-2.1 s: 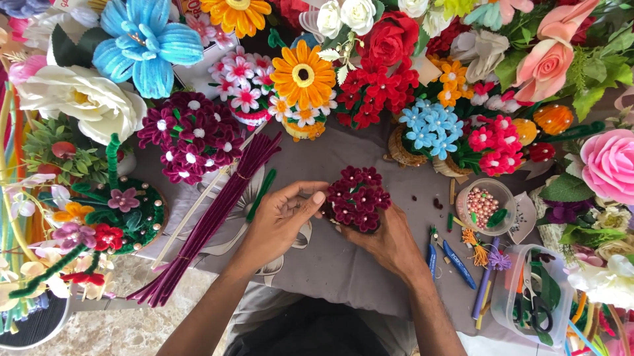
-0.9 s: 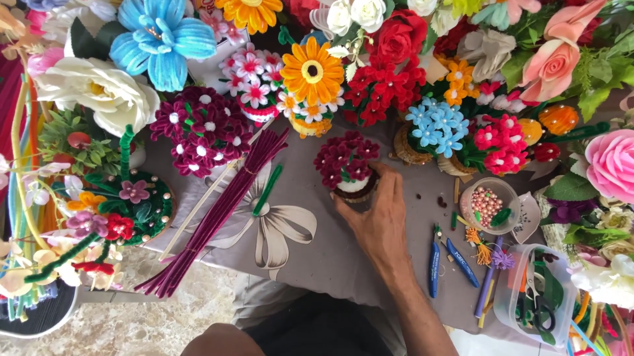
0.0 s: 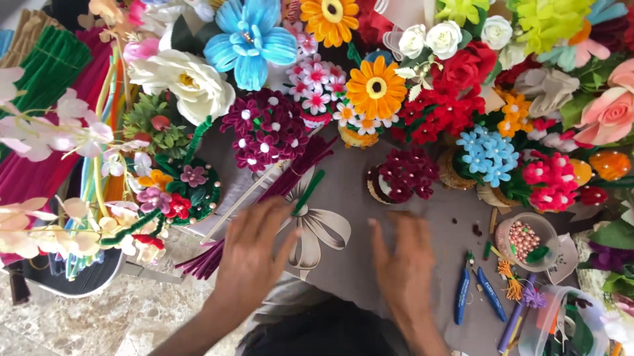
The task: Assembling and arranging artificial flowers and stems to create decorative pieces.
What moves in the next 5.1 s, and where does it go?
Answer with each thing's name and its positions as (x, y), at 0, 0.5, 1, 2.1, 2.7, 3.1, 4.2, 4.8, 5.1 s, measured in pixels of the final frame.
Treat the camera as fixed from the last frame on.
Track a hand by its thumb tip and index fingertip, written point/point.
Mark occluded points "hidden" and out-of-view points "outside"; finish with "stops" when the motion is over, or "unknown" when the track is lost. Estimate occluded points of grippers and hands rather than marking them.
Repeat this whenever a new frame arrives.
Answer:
burgundy pipe cleaner: hidden hidden hidden (410, 124) (365, 237) stops
left hand: (301, 233)/(293, 209) (280, 198)/(282, 182) (278, 198)/(280, 183) (277, 201)/(279, 183) (281, 202)/(278, 183) (283, 200)/(281, 184) (280, 198)/(279, 182) (276, 200)/(278, 183) (275, 200)/(277, 183)
right hand: (371, 222)/(384, 217) (324, 170)/(312, 150) (326, 168)/(317, 154) (514, 129)/(498, 98) (439, 254)/(434, 238) (335, 195)/(321, 174) (320, 169)/(307, 157) (331, 170)/(328, 167) (338, 156)/(335, 151)

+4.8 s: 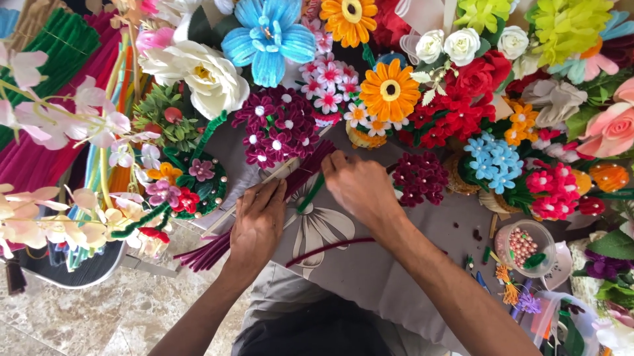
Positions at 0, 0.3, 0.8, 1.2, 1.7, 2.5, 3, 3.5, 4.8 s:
burgundy pipe cleaner: hidden (312, 160) (354, 144) (449, 149) (405, 290) (428, 249) (446, 238) (442, 248) (486, 227)
left hand: (282, 201)/(286, 183) (282, 200)/(285, 183) (283, 201)/(284, 183) (286, 200)/(284, 183) (347, 293)/(356, 269) (421, 277)/(426, 288) (439, 258)/(440, 261) (445, 259)/(441, 261) (472, 263)/(477, 265)
right hand: (338, 173)/(335, 169) (346, 159)/(343, 154) (430, 131)/(417, 129) (596, 167)/(558, 151) (485, 288)/(475, 279) (449, 299)/(445, 294) (439, 306)/(428, 307) (423, 313)/(413, 313) (430, 285)/(418, 286)

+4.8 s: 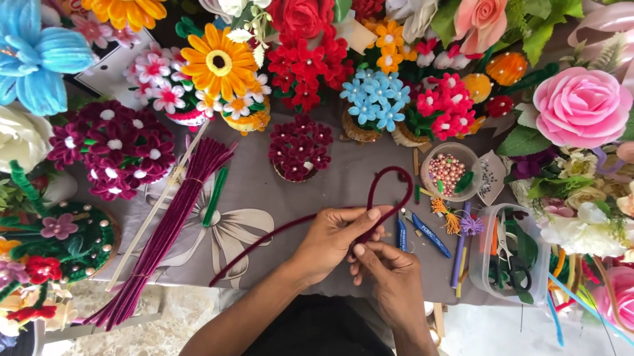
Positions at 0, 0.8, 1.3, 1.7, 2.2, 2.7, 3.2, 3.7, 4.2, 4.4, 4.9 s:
burgundy pipe cleaner: (391, 169) (376, 149) (379, 151) (384, 187) (345, 212) (338, 239) (331, 240) (341, 224) (349, 223) (348, 220) (343, 250)
left hand: (378, 214)/(394, 212) (399, 215)/(388, 235) (400, 220)/(397, 232) (386, 256)/(389, 247) (287, 310)/(303, 264) (352, 230)/(365, 242) (363, 221)/(373, 232) (353, 210)/(362, 215) (364, 205)/(368, 216) (363, 209)/(370, 221) (351, 235)/(337, 256)
right hand: (357, 248)/(348, 253) (389, 247)/(397, 229) (396, 243)/(392, 238) (398, 265)/(395, 265) (435, 249)/(430, 249) (418, 229)/(414, 230) (385, 237)/(376, 223) (381, 217)/(378, 217) (372, 214)/(373, 212) (373, 215)/(373, 209) (362, 247)/(351, 241)

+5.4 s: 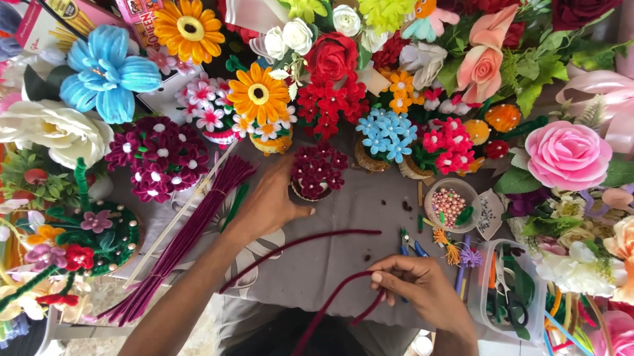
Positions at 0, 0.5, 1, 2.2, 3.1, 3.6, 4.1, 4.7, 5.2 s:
small pot of burgundy flowers with pearl centers: (317, 172) (325, 165) (334, 159) stops
burgundy pipe cleaner: (342, 284) (342, 283) (333, 281) (316, 261) (336, 230) (367, 233) (366, 226) (374, 222) (376, 225)
left hand: (316, 211)/(312, 163) (340, 197)/(314, 151) (348, 189)/(311, 161) (329, 276)/(328, 280) (327, 247)/(340, 242) (354, 247)/(361, 242) (358, 233)/(362, 230) (363, 238)/(369, 226) (363, 240)/(369, 231)
right hand: (377, 275)/(367, 277) (369, 275)/(360, 278) (357, 275)/(349, 279) (333, 269)/(322, 272) (347, 275)/(346, 272) (349, 269)/(348, 270) (373, 246)/(380, 236) (371, 231)/(370, 231) (381, 224)/(378, 227)

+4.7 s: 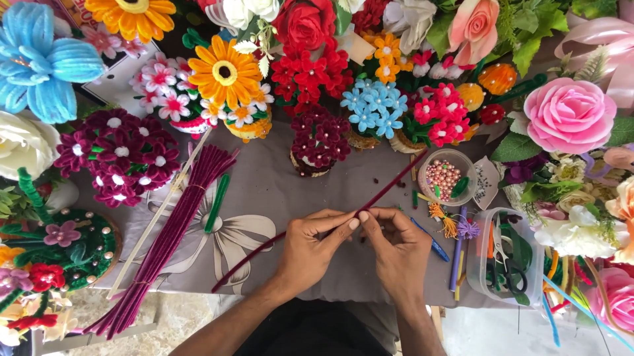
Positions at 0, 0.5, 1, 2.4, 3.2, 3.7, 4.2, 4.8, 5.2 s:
burgundy pipe cleaner: (367, 207) (369, 209) (371, 212) (383, 196) (385, 196) (391, 198) (392, 201) (371, 219) (365, 213)
left hand: (356, 225)/(362, 211) (356, 226)/(362, 215) (359, 229)/(367, 221) (343, 216)/(346, 229) (335, 219)/(344, 221) (341, 226)/(345, 227) (351, 227)/(367, 240) (357, 231)/(370, 238) (360, 222)/(360, 222)
right hand: (364, 216)/(363, 215) (374, 207)/(371, 210) (376, 212)/(373, 212) (391, 188)/(389, 192) (391, 190)/(389, 192) (397, 194)/(393, 195) (397, 200)/(394, 198) (373, 221)/(369, 225) (372, 217)/(371, 212)

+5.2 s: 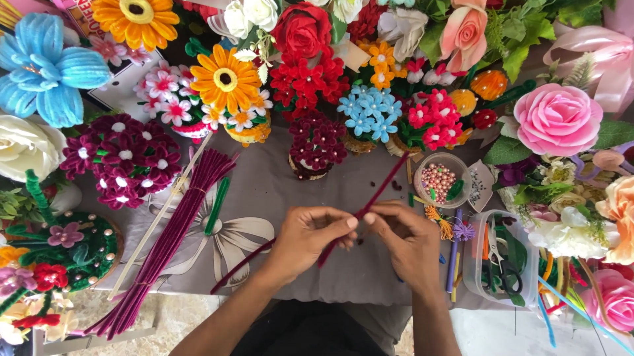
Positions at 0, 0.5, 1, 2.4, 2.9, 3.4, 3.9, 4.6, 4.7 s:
burgundy pipe cleaner: (362, 214) (365, 213) (361, 212) (355, 226) (349, 227) (347, 232) (349, 211) (353, 220) (353, 219)
left hand: (356, 222)/(357, 222) (359, 223)/(362, 221) (360, 218)/(363, 215) (365, 205)/(370, 204) (365, 211)/(369, 209) (366, 222)/(372, 218) (352, 216)/(355, 213) (353, 201)/(363, 200) (353, 200)/(364, 200)
right hand: (368, 217)/(367, 213) (381, 213)/(374, 203) (369, 210)/(373, 203) (371, 203)/(372, 195) (373, 211)/(372, 199) (373, 219)/(369, 209) (376, 225)/(373, 224) (361, 250)/(356, 252) (361, 250)/(354, 252)

